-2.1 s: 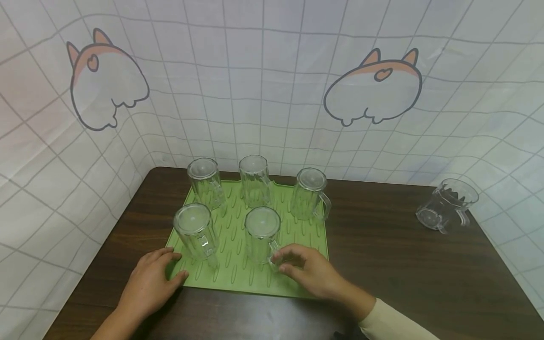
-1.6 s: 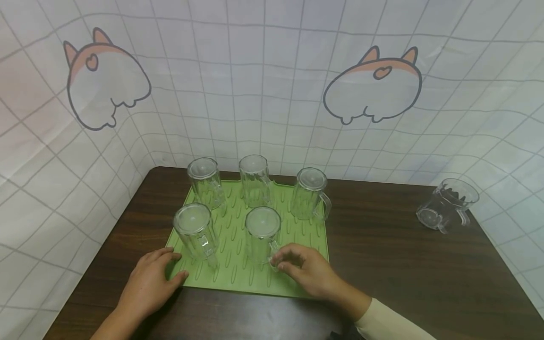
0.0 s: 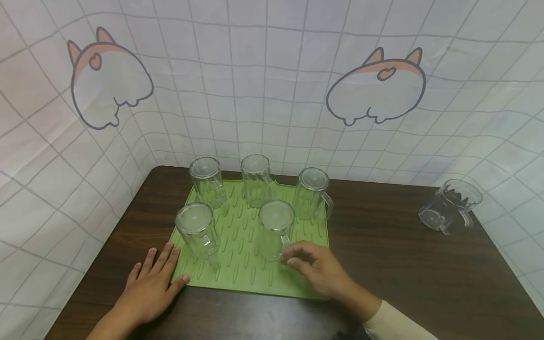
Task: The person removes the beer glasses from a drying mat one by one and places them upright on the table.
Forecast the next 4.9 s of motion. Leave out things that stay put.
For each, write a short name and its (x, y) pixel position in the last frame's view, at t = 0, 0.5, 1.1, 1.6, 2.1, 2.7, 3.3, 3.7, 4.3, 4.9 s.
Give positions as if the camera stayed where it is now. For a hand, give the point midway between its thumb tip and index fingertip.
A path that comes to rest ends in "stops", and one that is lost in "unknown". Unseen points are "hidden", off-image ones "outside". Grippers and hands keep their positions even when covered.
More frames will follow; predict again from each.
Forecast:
clear beer glass with handle: (276, 230) (288, 227) (300, 225) (304, 225) stops
right hand: (284, 256) (295, 254) (307, 253) (311, 254) (315, 254) (316, 253) (316, 253) (316, 252) (314, 254) (313, 257)

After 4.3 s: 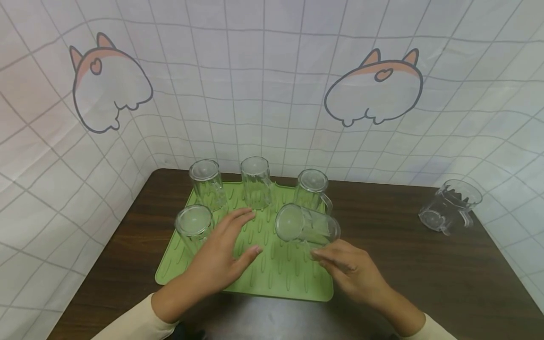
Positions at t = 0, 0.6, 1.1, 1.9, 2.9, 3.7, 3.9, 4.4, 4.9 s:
clear beer glass with handle: (307, 225) (306, 227) (305, 228) (303, 231) (302, 223) (303, 212) (304, 212) (307, 212) (310, 212)
left hand: (259, 228) (283, 219) (291, 218) (298, 223) (292, 220) (286, 212) (286, 212) (286, 214) (285, 219)
right hand: (313, 255) (312, 258) (310, 259) (310, 261) (320, 247) (332, 235) (328, 238) stops

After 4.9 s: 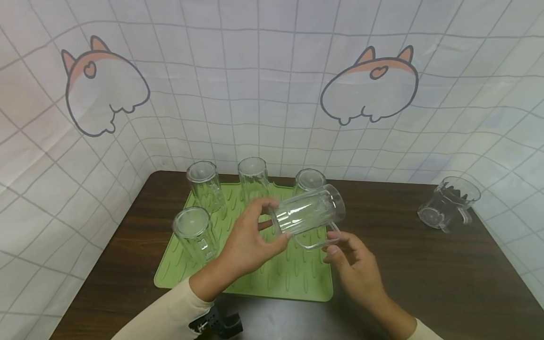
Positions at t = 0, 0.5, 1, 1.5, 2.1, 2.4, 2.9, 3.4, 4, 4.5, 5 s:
clear beer glass with handle: (308, 212) (307, 214) (308, 217) (309, 220) (308, 222) (308, 222) (307, 222) (307, 223) (313, 221) (319, 220) (325, 219)
left hand: (283, 219) (285, 225) (287, 228) (288, 230) (290, 234) (291, 235) (291, 236) (290, 234) (278, 234) (259, 237) (238, 253)
right hand: (325, 240) (326, 239) (323, 242) (321, 244) (316, 248) (314, 250) (308, 256) (306, 257) (313, 257) (317, 255) (323, 254)

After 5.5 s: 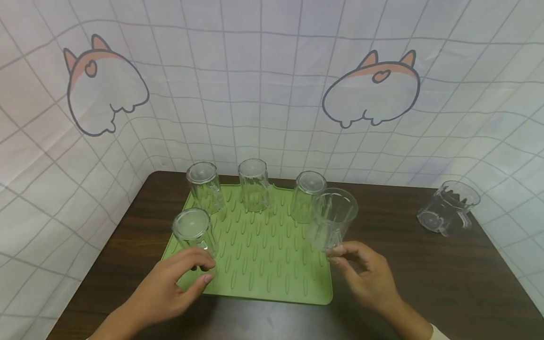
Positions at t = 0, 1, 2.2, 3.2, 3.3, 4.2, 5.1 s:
clear beer glass with handle: (332, 219) (345, 213) (365, 203) (372, 198) (374, 198) (388, 195) (398, 198)
left hand: (217, 269) (186, 252) (190, 263) stops
right hand: (330, 254) (342, 247) (359, 232) (371, 225) (372, 224) (389, 220) (399, 221)

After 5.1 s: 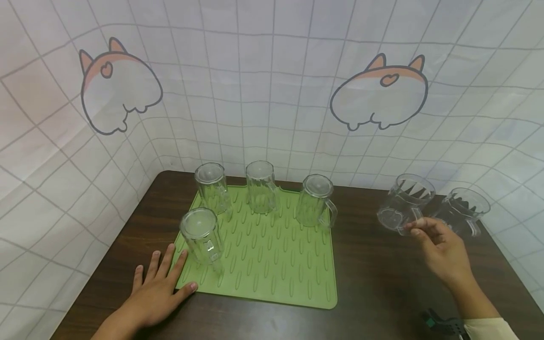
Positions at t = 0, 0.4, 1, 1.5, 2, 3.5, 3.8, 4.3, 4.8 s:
clear beer glass with handle: (405, 203) (414, 204) (420, 204) (424, 208) (422, 211) stops
right hand: (406, 226) (412, 228) (422, 227) (426, 230) (425, 233) (438, 231) (439, 229) (406, 233) (374, 239)

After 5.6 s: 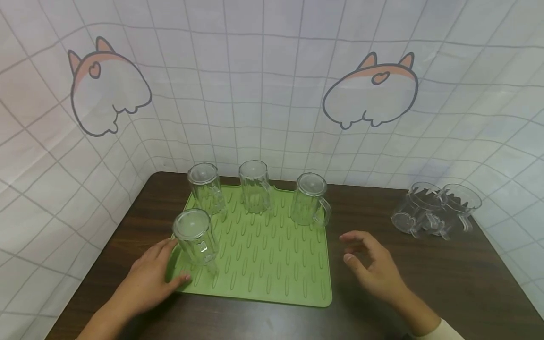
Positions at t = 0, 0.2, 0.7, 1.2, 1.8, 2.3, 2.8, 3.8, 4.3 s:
right hand: (340, 243) (327, 245) (308, 245) (292, 244) (266, 248) (254, 248) (245, 252) (227, 256) (219, 260)

